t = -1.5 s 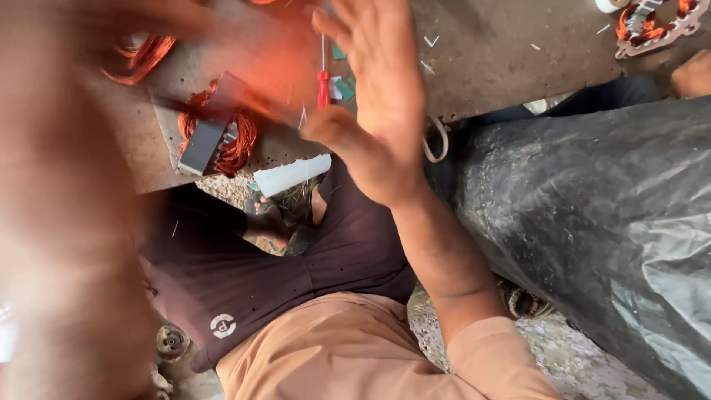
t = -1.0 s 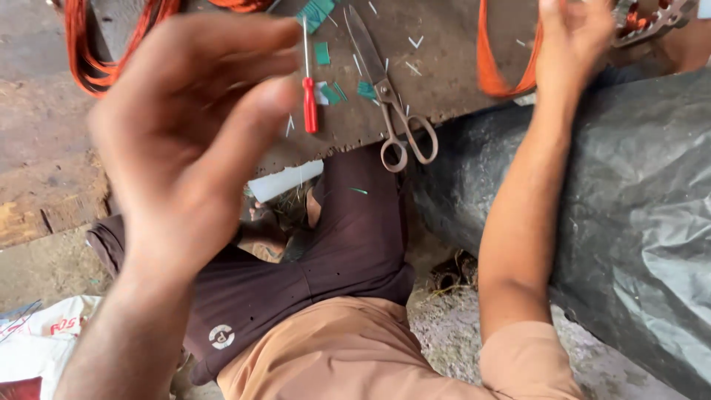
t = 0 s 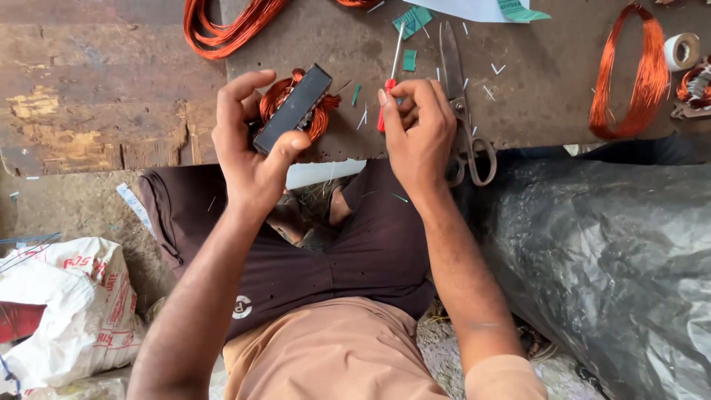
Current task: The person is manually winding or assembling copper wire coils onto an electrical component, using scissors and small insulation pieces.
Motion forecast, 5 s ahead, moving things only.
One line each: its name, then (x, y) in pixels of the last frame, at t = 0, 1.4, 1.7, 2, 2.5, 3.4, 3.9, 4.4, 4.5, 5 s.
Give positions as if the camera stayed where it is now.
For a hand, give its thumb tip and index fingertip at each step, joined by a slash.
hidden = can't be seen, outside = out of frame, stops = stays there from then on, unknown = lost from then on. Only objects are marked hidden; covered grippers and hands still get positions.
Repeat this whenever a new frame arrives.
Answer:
stator core with copper windings: (293, 110) (277, 122) (278, 121) (276, 134) stops
narrow copper wire coil: hidden hidden hidden hidden hidden (332, 249) (361, 244) (385, 263) (368, 250) (345, 234)
left hand: (310, 147)/(266, 83) (270, 126)/(239, 104) (266, 141)/(229, 98) outside unknown
right hand: (383, 94)/(395, 97) (414, 133)/(410, 111) (405, 120)/(407, 91) (377, 115)/(380, 99) (369, 116)/(375, 99) (368, 240)/(356, 213) (380, 245)/(375, 227) (492, 278)/(477, 275) (466, 277)/(452, 268) (441, 236)/(421, 251)

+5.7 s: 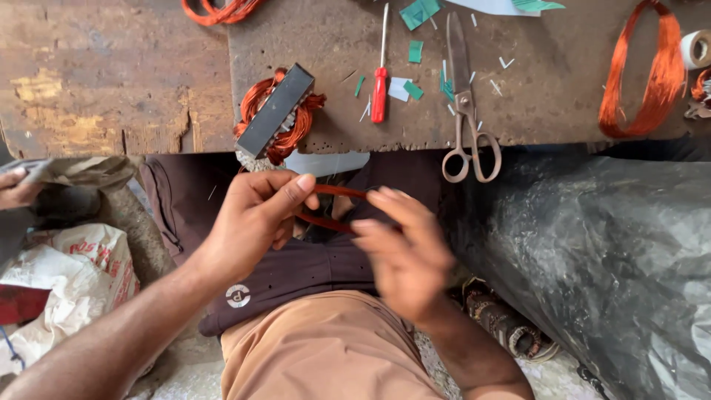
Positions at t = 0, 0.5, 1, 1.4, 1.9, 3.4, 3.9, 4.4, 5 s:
stator core with copper windings: (276, 111) (276, 111) (276, 111) (276, 111) (280, 105) (284, 100) (285, 97) (292, 94) (304, 105)
narrow copper wire coil: (339, 209) (359, 199) (379, 216) (416, 214) (356, 146) (337, 109) (335, 109) (341, 109) (344, 121)
red-handled screwdriver: (382, 70) (382, 70) (382, 70) (382, 70) (382, 70) (382, 70) (382, 70) (396, 62) (404, 71)
left hand: (304, 178)/(310, 208) (331, 211)/(339, 210) (309, 189)/(318, 182) (174, 49)/(186, 54) (270, 107)/(281, 96) (273, 87)/(260, 90) (280, 84)/(255, 84) (282, 79)/(260, 86) (232, 91)/(198, 46)
right hand: (376, 227)/(372, 216) (347, 227)/(352, 216) (365, 241)/(372, 228) (391, 222)/(398, 218) (326, 158)/(338, 151) (313, 121)/(319, 108) (316, 123)/(312, 108) (390, 131)/(390, 115) (427, 109)/(426, 82)

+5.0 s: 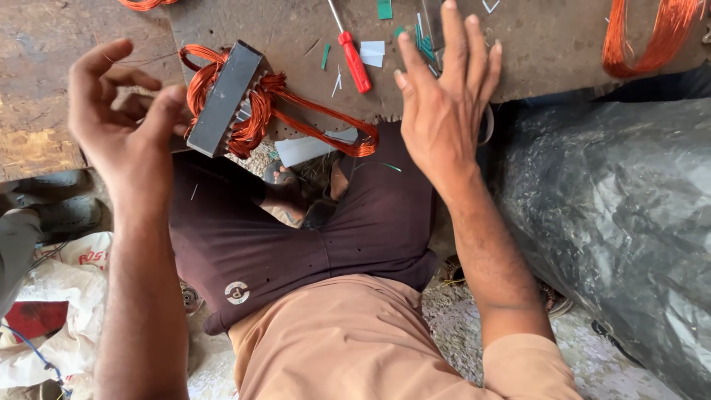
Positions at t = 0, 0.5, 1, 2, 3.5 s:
large metal scissors: (437, 39) (437, 39) (437, 39) (413, 207) (486, 93)
small white insulation piece: (372, 51) (411, 83) (404, 162) (395, 147) (387, 153)
left hand: (181, 92)/(131, 48) (225, 188)/(209, 179) (398, 172)/(395, 159) (394, 154)/(396, 129) (386, 161)/(391, 137)
right hand: (403, 77)/(397, 46) (402, 119)/(414, 86) (411, 174)/(415, 157) (371, 254)/(385, 231) (462, 145)/(487, 106)

